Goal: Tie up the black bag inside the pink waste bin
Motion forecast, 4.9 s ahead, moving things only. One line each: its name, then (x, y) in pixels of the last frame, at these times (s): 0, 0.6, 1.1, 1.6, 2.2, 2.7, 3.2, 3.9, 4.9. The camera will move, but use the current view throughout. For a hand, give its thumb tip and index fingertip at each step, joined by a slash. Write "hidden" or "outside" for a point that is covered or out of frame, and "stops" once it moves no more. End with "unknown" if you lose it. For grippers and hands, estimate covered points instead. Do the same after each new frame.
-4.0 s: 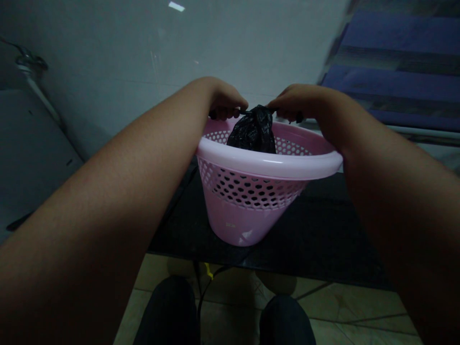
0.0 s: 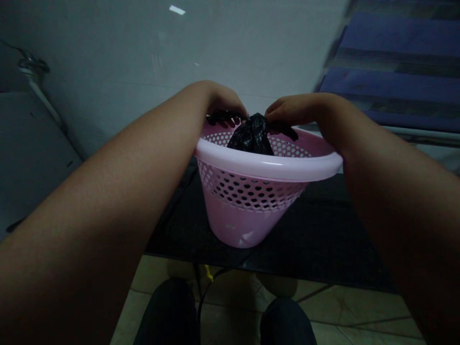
left hand: (247, 122)/(240, 123) (248, 123)/(237, 116) (248, 121)/(239, 117) (246, 124)/(245, 127) (244, 120)/(240, 113) (246, 119)/(242, 118) (249, 118)/(242, 118) (249, 121)/(243, 118) (246, 127)/(243, 124)

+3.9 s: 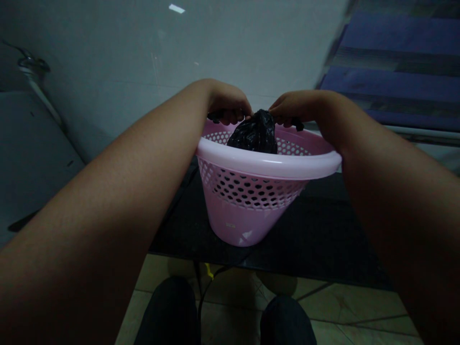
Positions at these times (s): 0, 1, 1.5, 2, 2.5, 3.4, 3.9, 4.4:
left hand: (249, 120)/(243, 117) (246, 126)/(243, 123) (246, 125)/(244, 125) (245, 127)/(241, 125) stops

